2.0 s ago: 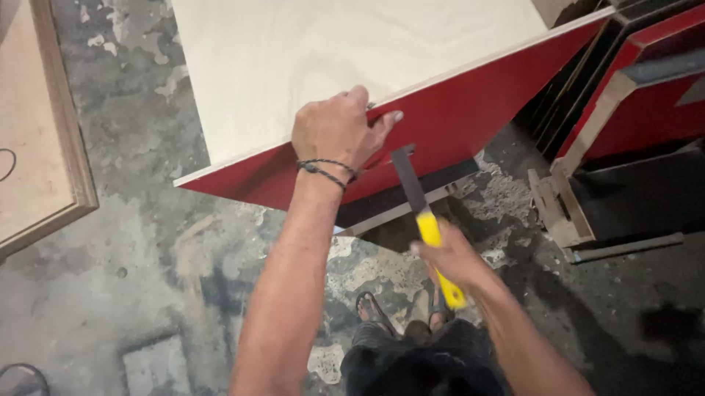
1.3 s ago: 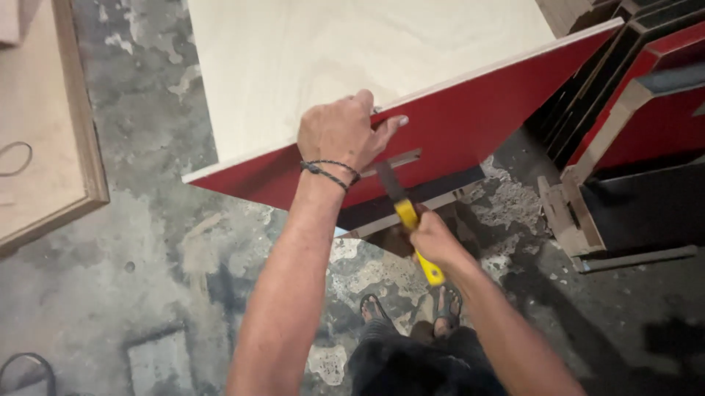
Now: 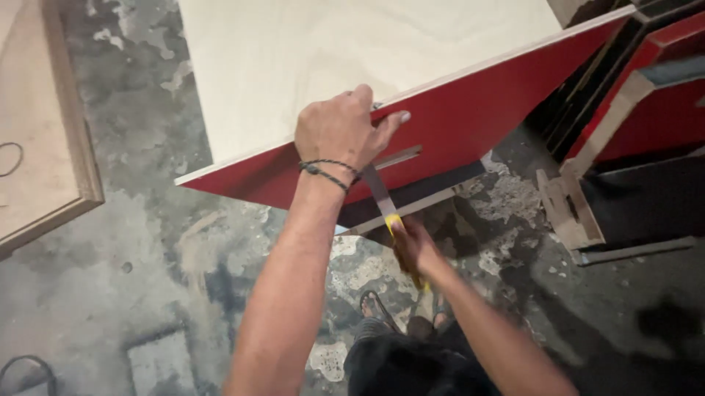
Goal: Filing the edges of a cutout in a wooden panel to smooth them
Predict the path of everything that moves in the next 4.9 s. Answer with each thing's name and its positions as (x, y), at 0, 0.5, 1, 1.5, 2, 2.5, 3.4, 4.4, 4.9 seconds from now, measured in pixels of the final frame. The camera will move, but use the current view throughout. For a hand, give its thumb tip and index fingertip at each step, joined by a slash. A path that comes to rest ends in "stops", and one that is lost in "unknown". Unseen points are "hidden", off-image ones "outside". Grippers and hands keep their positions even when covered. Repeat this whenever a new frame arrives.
flat metal file with yellow handle: (388, 209) (398, 228) (414, 231) (431, 227) (453, 201) (448, 210) (586, 250) (615, 196) (572, 141)
left hand: (400, 120)/(362, 118) (399, 121)/(365, 119) (399, 119)/(362, 118) (402, 122)/(363, 122) (404, 118)/(367, 117) (404, 121)/(363, 117) (511, 89)/(466, 45) (554, 75)/(524, 64) (578, 69)/(534, 67)
right hand: (391, 228)/(391, 238) (402, 243)/(399, 257) (420, 252)/(421, 247) (443, 253)/(444, 263) (456, 222)/(457, 229) (444, 241)/(452, 237) (600, 289)/(605, 267) (653, 229)/(622, 235) (582, 154)/(569, 168)

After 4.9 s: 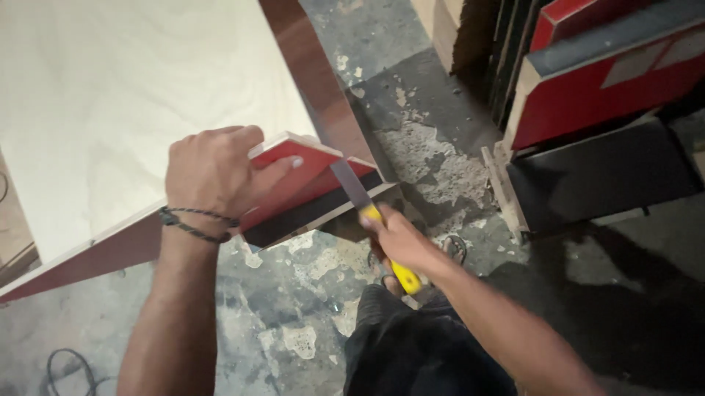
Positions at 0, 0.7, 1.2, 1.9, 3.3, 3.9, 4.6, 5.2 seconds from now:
flat metal file with yellow handle: (362, 200) (356, 222) (362, 214) (336, 185) (334, 191) (365, 223) (363, 208) (359, 189)
left hand: (298, 160)/(244, 168) (294, 156)/(247, 163) (296, 154)/(247, 162) (281, 165)/(257, 150) (284, 166)/(261, 155) (284, 165)/(265, 153) (279, 165)/(263, 152) (287, 162)/(266, 150)
right hand: (365, 217)/(365, 226) (358, 242)/(361, 248) (362, 234)/(368, 243) (334, 197)/(340, 202) (333, 213)/(352, 208) (387, 279)/(393, 247) (381, 252)/(394, 244) (376, 204)/(379, 191)

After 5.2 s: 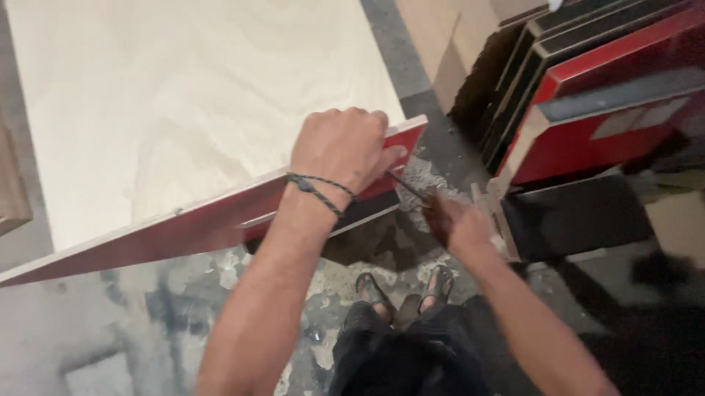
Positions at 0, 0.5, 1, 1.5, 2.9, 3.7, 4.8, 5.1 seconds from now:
flat metal file with yellow handle: (419, 195) (430, 205) (444, 227) (404, 175) (394, 211) (441, 238) (441, 248) (416, 204)
left hand: (399, 153)/(371, 141) (390, 152)/(364, 139) (390, 152)/(364, 136) (388, 154)/(363, 141) (393, 150)/(347, 147) (397, 149)/(350, 150) (393, 149)/(347, 148) (385, 155)/(362, 143)
right hand: (437, 210)/(438, 198) (444, 228)/(448, 223) (458, 246)/(453, 251) (404, 178)/(399, 191) (398, 213)/(391, 240) (461, 257)/(450, 287) (465, 260)/(452, 292) (431, 208)/(414, 234)

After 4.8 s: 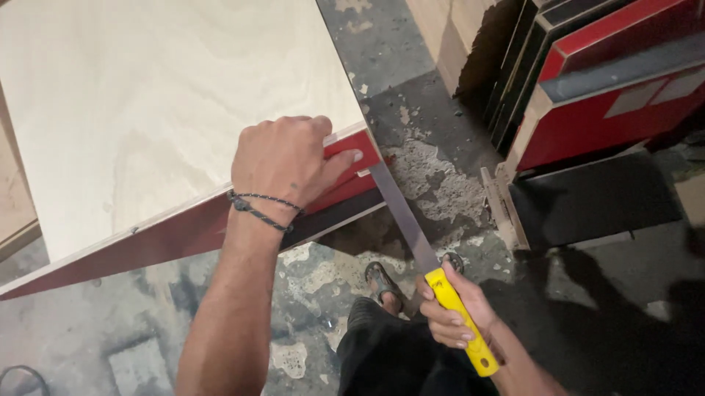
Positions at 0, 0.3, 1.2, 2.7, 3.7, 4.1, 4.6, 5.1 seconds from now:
flat metal file with yellow handle: (421, 251) (397, 204) (409, 248) (503, 194) outside outside outside outside
left hand: (356, 154)/(308, 156) (348, 161)/(325, 149) (360, 156)/(314, 158) (356, 115)/(342, 135) (297, 51)/(282, 61) outside outside outside
right hand: (446, 262)/(431, 296) (414, 207)/(394, 236) (410, 260)/(416, 276) (502, 229)/(518, 232) outside outside outside outside

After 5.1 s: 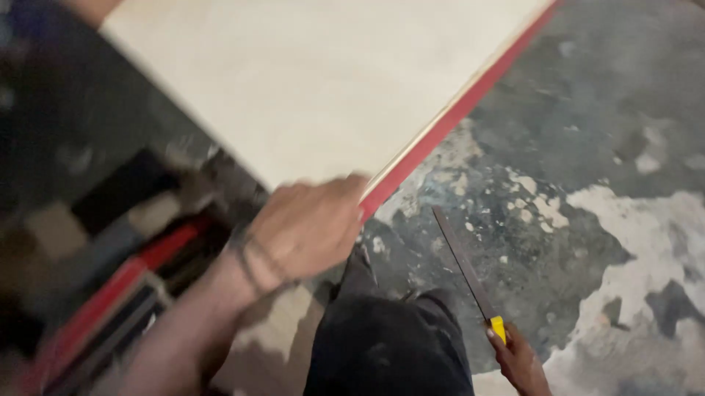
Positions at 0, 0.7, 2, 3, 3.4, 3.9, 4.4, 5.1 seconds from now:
flat metal file with yellow handle: (481, 297) (442, 284) (362, 237) (253, 293) (393, 294) (412, 267) (376, 268) (395, 254)
left hand: (365, 205)/(357, 205) (367, 188)/(346, 177) (371, 183)/(354, 174) (371, 192)/(353, 182) (369, 188)/(351, 183) (371, 191)/(353, 187) (364, 191)/(345, 182) (362, 189)/(339, 186)
right hand: (490, 331)/(491, 339) (491, 316)/(498, 288) (373, 253)/(392, 249) (329, 300)/(337, 289) (425, 315)/(431, 296) (434, 287)/(452, 278) (395, 287)/(412, 281) (408, 271)/(421, 271)

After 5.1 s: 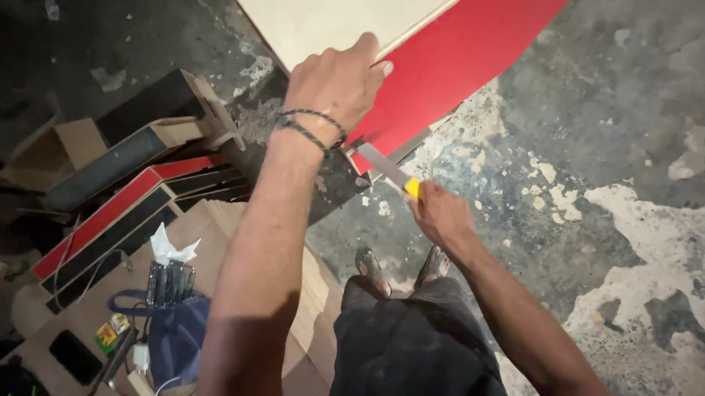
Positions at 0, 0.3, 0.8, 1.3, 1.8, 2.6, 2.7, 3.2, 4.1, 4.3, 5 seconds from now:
flat metal file with yellow handle: (401, 178) (416, 201) (397, 190) (397, 184) (403, 185) (396, 179) (401, 173) (399, 179) (409, 192) (375, 155) (376, 170)
left hand: (382, 65)/(360, 62) (381, 63)/(361, 58) (379, 63)/(359, 63) (375, 62)/(354, 62) (378, 73)/(370, 67) (376, 73)/(367, 68) (385, 73)/(377, 72) (386, 57)/(369, 60) (381, 61)/(367, 61) (391, 63)/(371, 64) (381, 62)/(362, 62)
right hand: (411, 195)/(424, 199) (421, 221)/(431, 223) (398, 208)/(411, 221) (402, 202)/(411, 210) (409, 204)/(415, 210) (403, 194)/(408, 203) (411, 197)/(416, 204) (402, 206)/(401, 204) (412, 214)/(414, 219) (368, 167)/(381, 186) (381, 188)/(377, 189)

